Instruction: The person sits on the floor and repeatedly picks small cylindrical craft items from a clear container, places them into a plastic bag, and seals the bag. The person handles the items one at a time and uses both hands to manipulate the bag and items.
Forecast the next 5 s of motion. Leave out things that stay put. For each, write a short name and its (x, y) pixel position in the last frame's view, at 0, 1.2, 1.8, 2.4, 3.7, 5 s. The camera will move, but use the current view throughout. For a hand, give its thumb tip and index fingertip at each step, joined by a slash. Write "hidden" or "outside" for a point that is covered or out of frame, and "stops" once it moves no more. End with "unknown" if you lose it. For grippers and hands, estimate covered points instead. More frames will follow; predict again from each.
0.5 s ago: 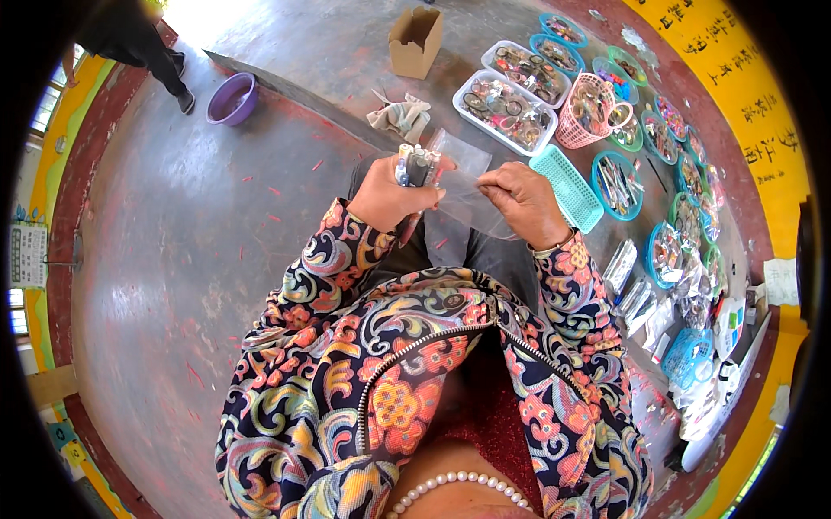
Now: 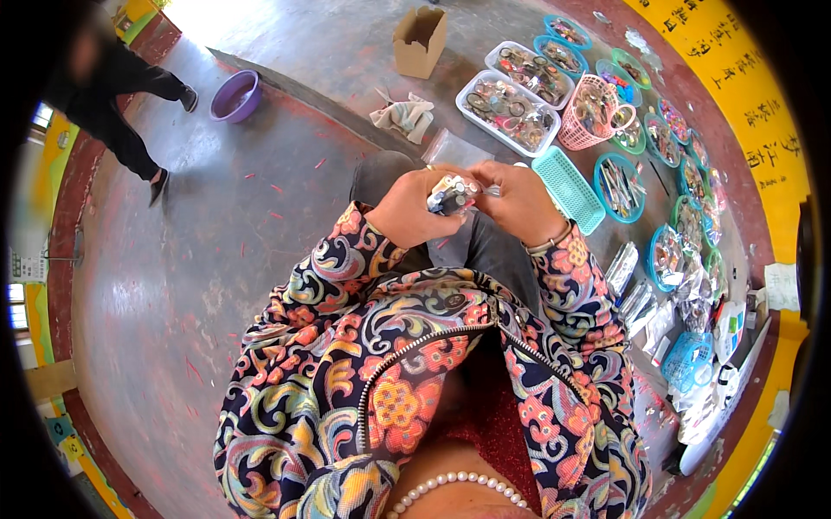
bundle of pens: (451, 197) (379, 224) (396, 205) (424, 196) (429, 210) (452, 217)
clear plastic bag: (483, 191) (462, 167) (462, 154) stops
pale pink pen: hidden hidden hidden hidden (568, 240) (472, 237)
left hand: (459, 216)/(473, 189) (389, 218)/(388, 209) (404, 180)/(400, 180) (438, 195)/(440, 176) (447, 213)/(447, 205) (473, 237)/(476, 223)
right hand: (474, 197)/(472, 177) (482, 177)/(480, 179) (425, 236)/(428, 211) (431, 234)/(429, 240) (592, 241)/(584, 245) (483, 225)/(476, 222)

